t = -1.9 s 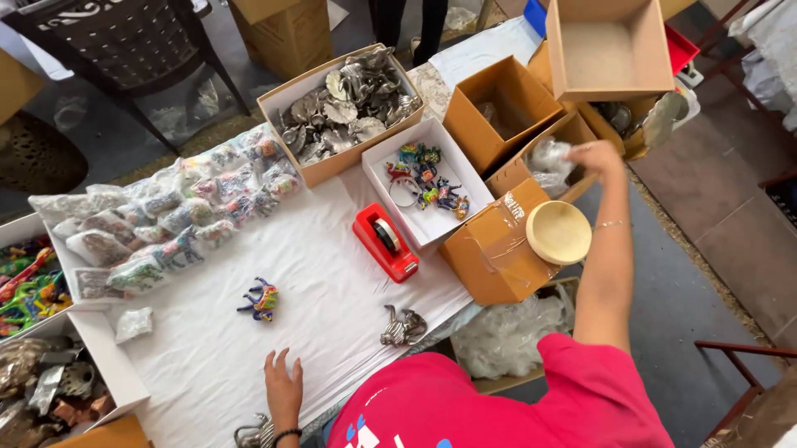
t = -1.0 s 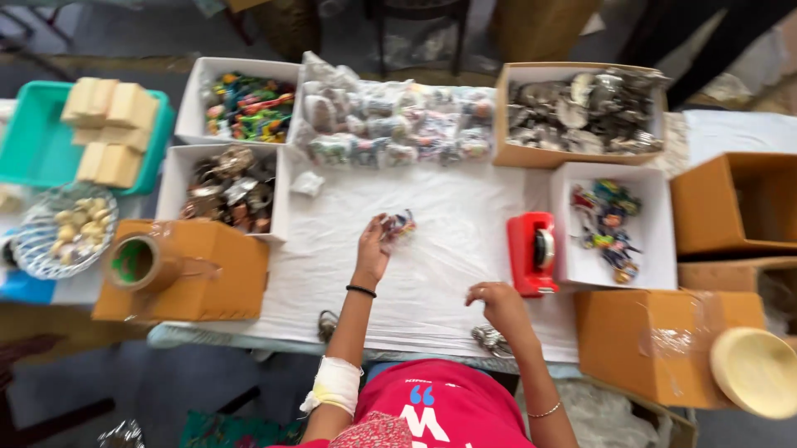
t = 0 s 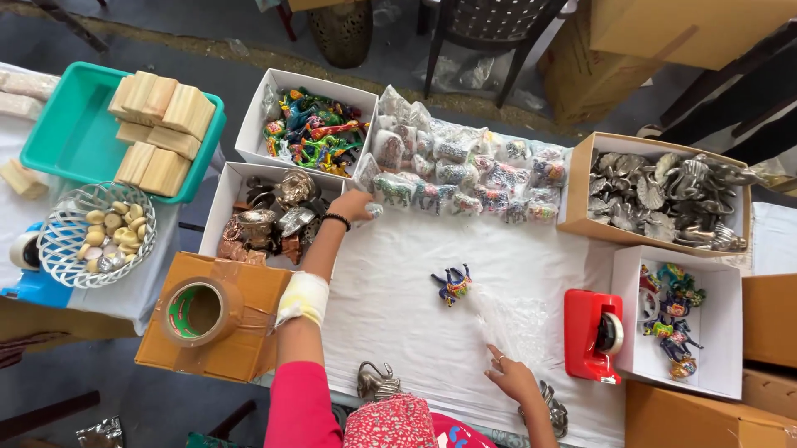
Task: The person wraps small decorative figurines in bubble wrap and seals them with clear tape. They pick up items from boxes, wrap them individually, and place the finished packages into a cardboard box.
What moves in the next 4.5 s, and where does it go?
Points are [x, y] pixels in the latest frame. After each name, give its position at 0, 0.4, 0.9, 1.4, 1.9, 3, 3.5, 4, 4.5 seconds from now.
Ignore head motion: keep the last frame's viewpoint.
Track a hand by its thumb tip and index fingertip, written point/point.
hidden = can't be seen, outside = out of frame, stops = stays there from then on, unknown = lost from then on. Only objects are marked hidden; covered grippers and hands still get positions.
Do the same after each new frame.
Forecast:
blue painted animal figurine: [453, 285] [453, 285] [453, 285] [453, 285] [482, 265] [514, 293] [514, 293] [514, 297] [457, 327]
clear bubble wrap sheet: [511, 326] [508, 327] [499, 324] [465, 346] [448, 333] [435, 306] [446, 311] [458, 317] [460, 323]
left hand: [370, 217]/[372, 203] [352, 193]/[355, 194] [449, 301]/[439, 278] [463, 360]/[452, 347] [445, 351]/[444, 335] [447, 313]/[453, 303] [427, 269]/[410, 243] [490, 371]/[483, 320] [429, 326]/[407, 305]
right hand: [485, 373]/[489, 342] [484, 371]/[489, 346] [480, 375]/[485, 352] [462, 379]/[459, 375] [480, 280]/[475, 268] [462, 323]/[458, 301] [481, 358]/[493, 325] [514, 307]/[519, 287] [464, 340]/[462, 326]

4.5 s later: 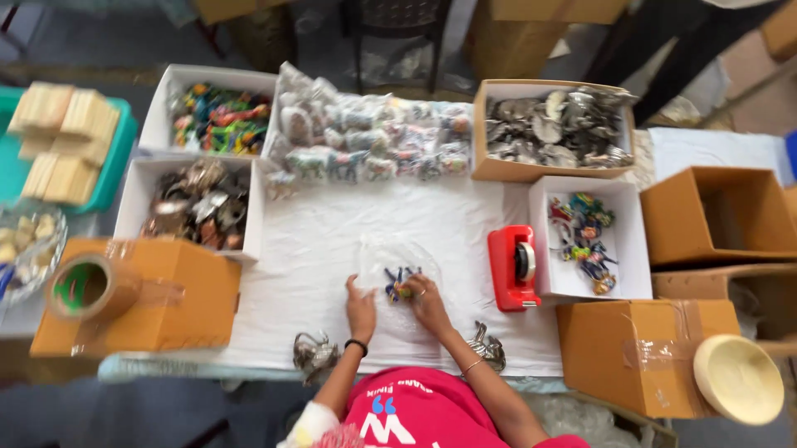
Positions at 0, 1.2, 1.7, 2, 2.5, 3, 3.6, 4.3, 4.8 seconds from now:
blue painted animal figurine: [402, 285] [412, 277] [406, 275] [405, 265] stops
clear bubble wrap sheet: [405, 281] [412, 275] [401, 269] [399, 273] [405, 263] [404, 259] [409, 261] [409, 257] [405, 265]
left hand: [378, 290]/[356, 273] [346, 258]/[360, 238] [374, 299]/[390, 298] [367, 304]/[386, 304] [381, 306]/[394, 299] [375, 298]/[391, 285] [383, 265]/[382, 256] [410, 262]/[413, 248] [401, 261]/[400, 243]
right hand: [411, 298]/[406, 283] [459, 265]/[450, 246] [410, 286]/[402, 264] [410, 280]/[400, 259] [429, 304]/[421, 270] [435, 282]/[428, 258] [444, 254]/[456, 239] [420, 262]/[422, 242] [416, 253]/[424, 219]

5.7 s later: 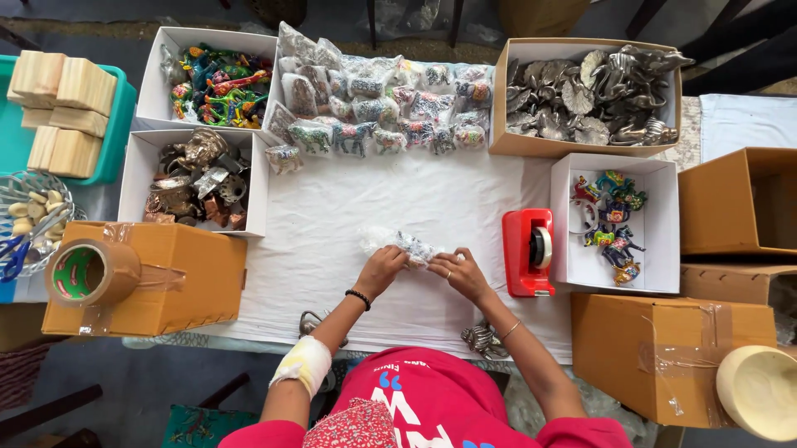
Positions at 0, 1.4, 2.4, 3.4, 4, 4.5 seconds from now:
blue painted animal figurine: [413, 251] [419, 239] [426, 238] [424, 232] [427, 237] [431, 235]
clear bubble wrap sheet: [406, 249] [414, 239] [426, 240] [424, 238] [427, 236] [431, 230]
left hand: [404, 266]/[406, 259] [420, 257]/[416, 255] [403, 247]/[417, 236] [407, 267]/[411, 254] [425, 264]/[427, 252] [428, 246]/[418, 237]
right hand: [440, 268]/[429, 266] [488, 286]/[503, 281] [452, 256]/[464, 248] [461, 268]/[461, 259] [435, 255]/[443, 241] [433, 260]/[440, 250]

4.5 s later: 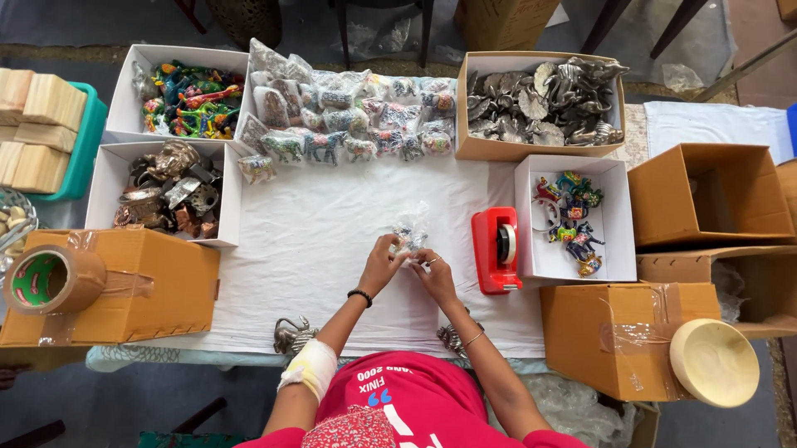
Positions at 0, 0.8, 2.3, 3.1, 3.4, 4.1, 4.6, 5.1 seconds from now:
blue painted animal figurine: [408, 240] [412, 248] [414, 242] [409, 249] [414, 255] stops
clear bubble wrap sheet: [408, 235] [412, 244] [414, 237] [409, 244] [413, 252] [415, 257] stops
left hand: [406, 251]/[395, 242] [413, 259]/[411, 257] [408, 249]/[409, 246] [403, 224]/[390, 221] [412, 229]/[414, 230] [412, 239]/[416, 229] [419, 242]/[419, 234] [415, 226]/[419, 228]
right hand: [411, 264]/[417, 254] [505, 282]/[513, 272] [410, 259]/[427, 239] [421, 230]/[443, 214] [418, 233]/[434, 212] [424, 236]/[431, 212] [419, 244]/[428, 215] [421, 241]/[419, 228]

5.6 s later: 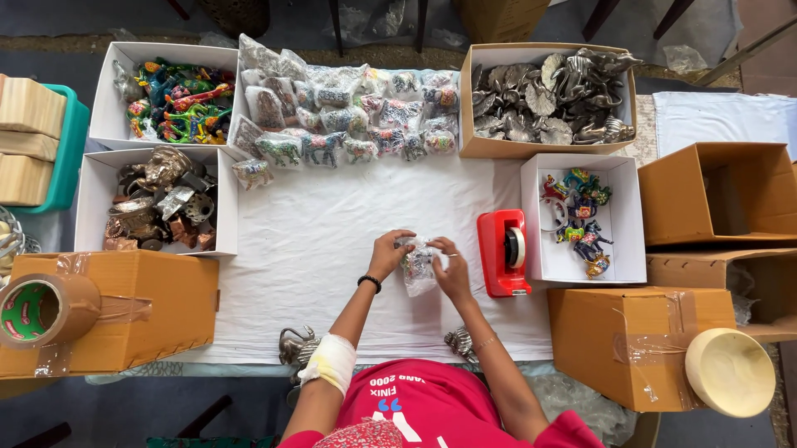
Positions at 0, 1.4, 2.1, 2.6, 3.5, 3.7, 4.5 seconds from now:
left hand: [414, 247]/[413, 234] [402, 241]/[411, 228] [400, 243]/[404, 215] [400, 247]/[400, 236] [422, 265]/[412, 270] [422, 267]/[409, 269] [414, 269]/[422, 264]
right hand: [433, 257]/[434, 239] [486, 312]/[500, 299] [411, 241]/[435, 237] [439, 265]/[452, 253] [473, 270]/[484, 264] [525, 276]/[540, 273] [523, 296]/[539, 284]

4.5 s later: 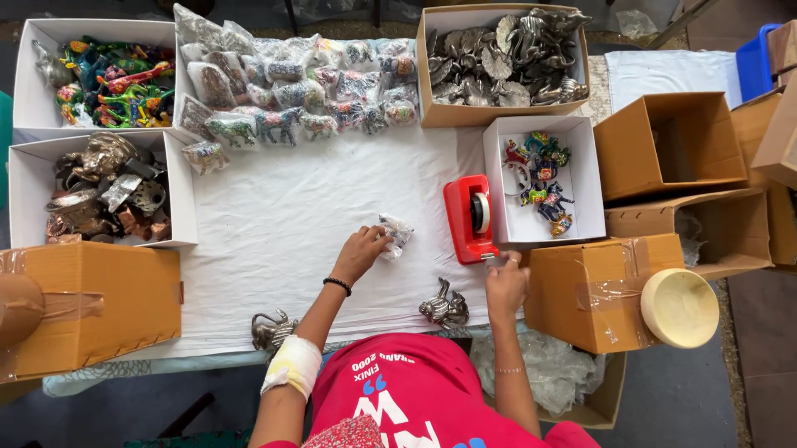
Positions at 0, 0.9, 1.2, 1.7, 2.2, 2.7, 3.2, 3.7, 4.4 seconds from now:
blue painted animal figurine: [394, 234] [387, 235] [384, 232] [373, 240] [358, 233] [281, 198] [219, 184] [234, 159] [225, 169]
clear bubble wrap sheet: [394, 235] [387, 235] [384, 232] [373, 240] [358, 233] [281, 198] [219, 184] [234, 159] [225, 169]
left hand: [384, 248]/[391, 243] [382, 240]/[376, 225] [381, 239]/[375, 225] [377, 245]/[354, 232] [340, 215]/[359, 215] [283, 203]/[279, 194] [232, 199]/[223, 193] [248, 182]/[235, 179] [272, 191]/[272, 182]
right hand: [491, 266]/[506, 254] [388, 237]/[400, 222] [387, 235]/[419, 201] [389, 211]/[398, 200] [395, 201]/[375, 200] [394, 239]/[382, 242] [346, 230]/[310, 241] outside [746, 286]/[754, 288]

